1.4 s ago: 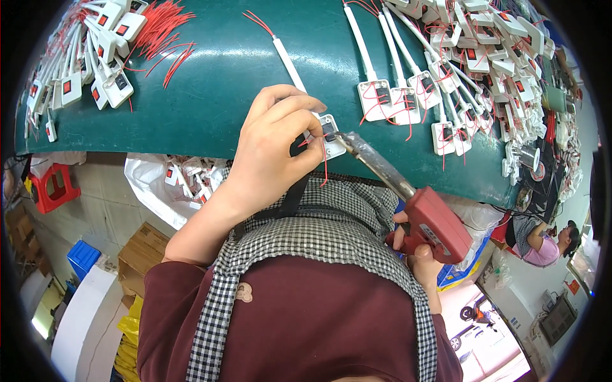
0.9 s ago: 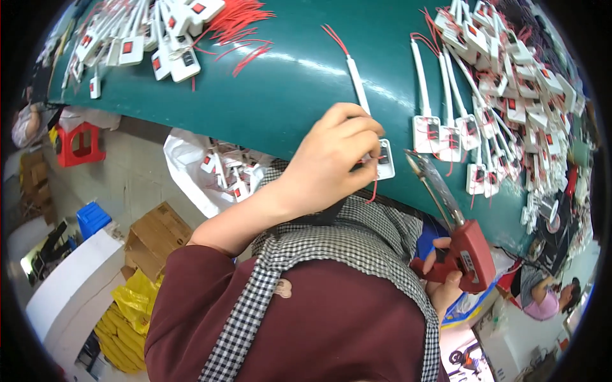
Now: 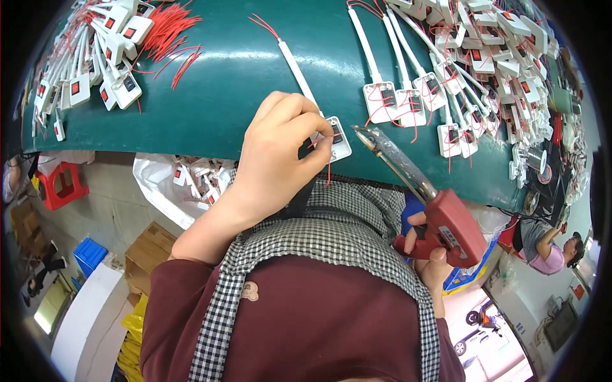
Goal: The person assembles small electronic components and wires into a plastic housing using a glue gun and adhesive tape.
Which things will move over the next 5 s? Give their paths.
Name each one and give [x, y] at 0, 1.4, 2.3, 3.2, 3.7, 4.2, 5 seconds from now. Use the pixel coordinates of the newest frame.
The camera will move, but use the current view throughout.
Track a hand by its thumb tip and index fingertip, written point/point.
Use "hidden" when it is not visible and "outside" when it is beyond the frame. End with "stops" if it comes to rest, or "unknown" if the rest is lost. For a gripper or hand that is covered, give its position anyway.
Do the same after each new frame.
red soldering gun: [450, 223] [448, 222] [456, 220] [450, 226] [441, 224] [439, 225] [479, 223]
short red wire: hidden hidden [191, 63] [316, 145] [320, 146] [319, 148] hidden
left hand: [318, 137]/[322, 132] [316, 140]/[318, 136] [193, 61]/[186, 56] [315, 141]/[318, 137] [318, 143]/[320, 142] [318, 144]/[320, 143] [319, 158]/[339, 126]
right hand: [441, 255]/[428, 203] [435, 255]/[424, 203] [447, 252]/[436, 202] [441, 256]/[428, 205] [433, 254]/[417, 208] [425, 255]/[413, 213] [470, 254]/[457, 198]

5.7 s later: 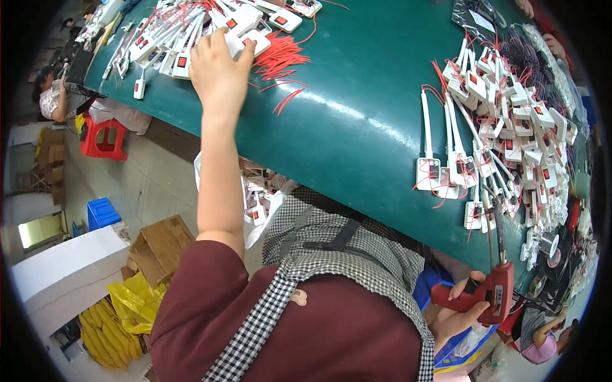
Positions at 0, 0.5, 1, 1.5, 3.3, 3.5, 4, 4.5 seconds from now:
red soldering gun: [498, 288] [497, 288] [494, 289] [493, 288] [488, 285] [488, 284] [489, 284] [489, 251]
left hand: [255, 47]/[235, 35] [213, 50]/[211, 32] [225, 45]/[226, 35] [222, 48]/[218, 31] [203, 53]/[198, 50] [205, 57]/[199, 55] [199, 54]/[198, 59] [378, 175]/[375, 177]
right hand: [488, 305]/[490, 271] [487, 304]/[486, 271] [485, 305]/[486, 273] [485, 303]/[485, 269] [479, 298]/[481, 266] [479, 298]/[482, 265] [480, 297]/[482, 266] [497, 275]/[481, 228]

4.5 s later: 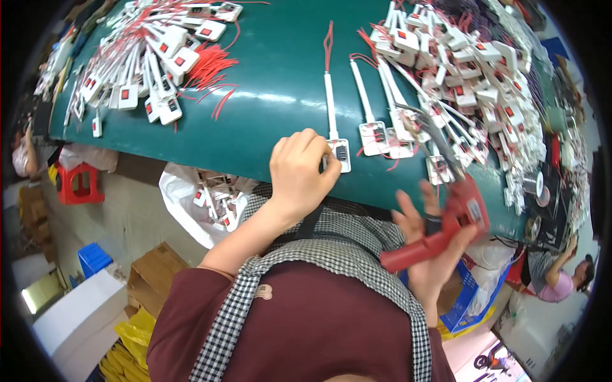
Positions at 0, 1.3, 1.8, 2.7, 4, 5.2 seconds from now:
red soldering gun: [464, 205] [453, 206] [460, 226] [432, 228] stops
white switch housing with stem and red leads: [338, 156] [336, 176] [338, 176] [324, 160] [324, 162] [310, 150]
left hand: [326, 154]/[322, 156] [327, 189]/[331, 183] [325, 191]/[326, 185] [310, 158]/[310, 156] [309, 159]/[311, 157] [231, 99]/[226, 96]
right hand: [479, 228]/[450, 183] [467, 224]/[427, 186] [463, 256]/[434, 216] [425, 255]/[408, 220] [430, 248]/[413, 216] [430, 254]/[414, 219]

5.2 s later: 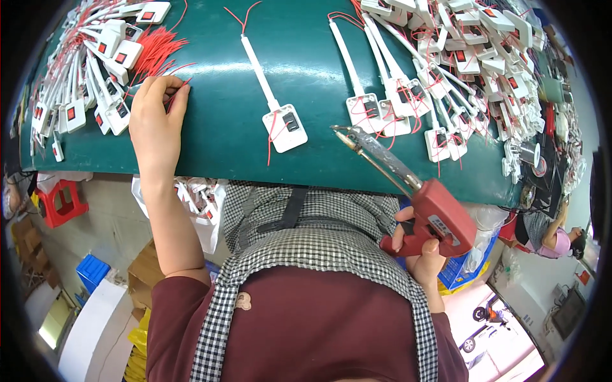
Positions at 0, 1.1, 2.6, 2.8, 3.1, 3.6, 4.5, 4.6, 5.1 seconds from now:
red soldering gun: [441, 213] [427, 198] [421, 199] [421, 200] [439, 201] [454, 206] [420, 194] [420, 194] [450, 200]
white switch housing with stem and red leads: [285, 129] [297, 126] hidden hidden [295, 126] stops
short red wire: [178, 90] [291, 128] hidden hidden [280, 140] stops
left hand: [182, 86]/[175, 84] [283, 130]/[286, 123] unknown
right hand: [435, 247]/[412, 198] [421, 230]/[396, 190] [416, 231]/[391, 189] [416, 232]/[394, 187] [433, 234]/[408, 187] [453, 239]/[427, 187] [414, 225]/[387, 200] [418, 226]/[390, 189] [449, 231]/[426, 181]

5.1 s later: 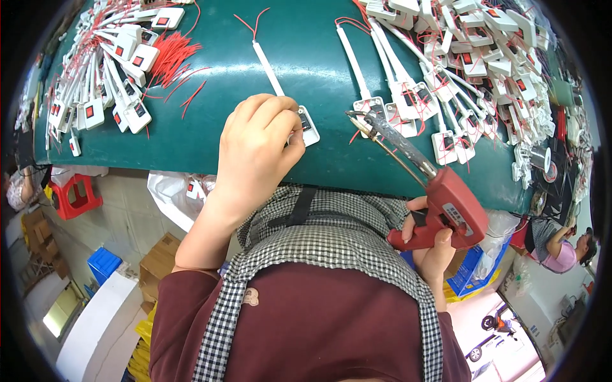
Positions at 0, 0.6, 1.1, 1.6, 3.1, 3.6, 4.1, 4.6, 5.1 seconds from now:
red soldering gun: [454, 202] [495, 217] [492, 216] [484, 212] [435, 186] [452, 194] [471, 214] [527, 249] [528, 251]
white switch housing with stem and red leads: [301, 127] [297, 129] [297, 129] [297, 129] [304, 129] [304, 130] [313, 123] [285, 120] [293, 75]
short red wire: [289, 139] [277, 129] [279, 130] [291, 126] [291, 140] [289, 138] hidden hidden hidden
left hand: [291, 132]/[292, 126] [267, 119]/[276, 110] [276, 128]/[277, 115] [287, 128]/[286, 124] [292, 133]/[295, 129] [294, 134]/[294, 130] [297, 140]/[301, 115] [276, 140]/[291, 90] [290, 95]/[302, 52]
right hand: [451, 233]/[431, 184] [493, 244]/[480, 198] [492, 238]/[480, 196] [484, 240]/[468, 190] [434, 216]/[408, 183] [452, 223]/[423, 186] [466, 240]/[441, 195] [526, 263]/[530, 238] [528, 264]/[533, 247]

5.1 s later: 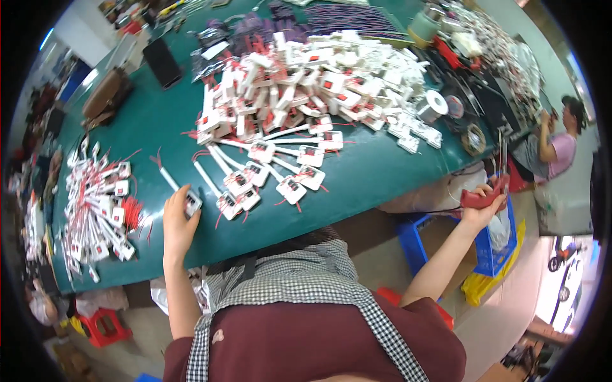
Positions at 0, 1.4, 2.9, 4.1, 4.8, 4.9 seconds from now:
red soldering gun: [497, 189] [378, 149] [400, 165] [403, 157] stops
white switch housing with stem and red leads: [190, 202] [174, 152] hidden hidden hidden hidden
heap of white wired switch housings: [277, 91] [263, 98] [277, 93] [216, 119] [204, 115] [199, 115]
left hand: [195, 214]/[187, 188] [328, 176]/[325, 126] [327, 64]/[325, 69] [279, 92]/[272, 88] [288, 145]/[299, 131] [285, 143]/[297, 131]
right hand: [505, 200]/[501, 180] [395, 154]/[372, 132] [414, 173]/[391, 149] [416, 166]/[398, 142] [416, 168]/[397, 144] [420, 170]/[402, 145]

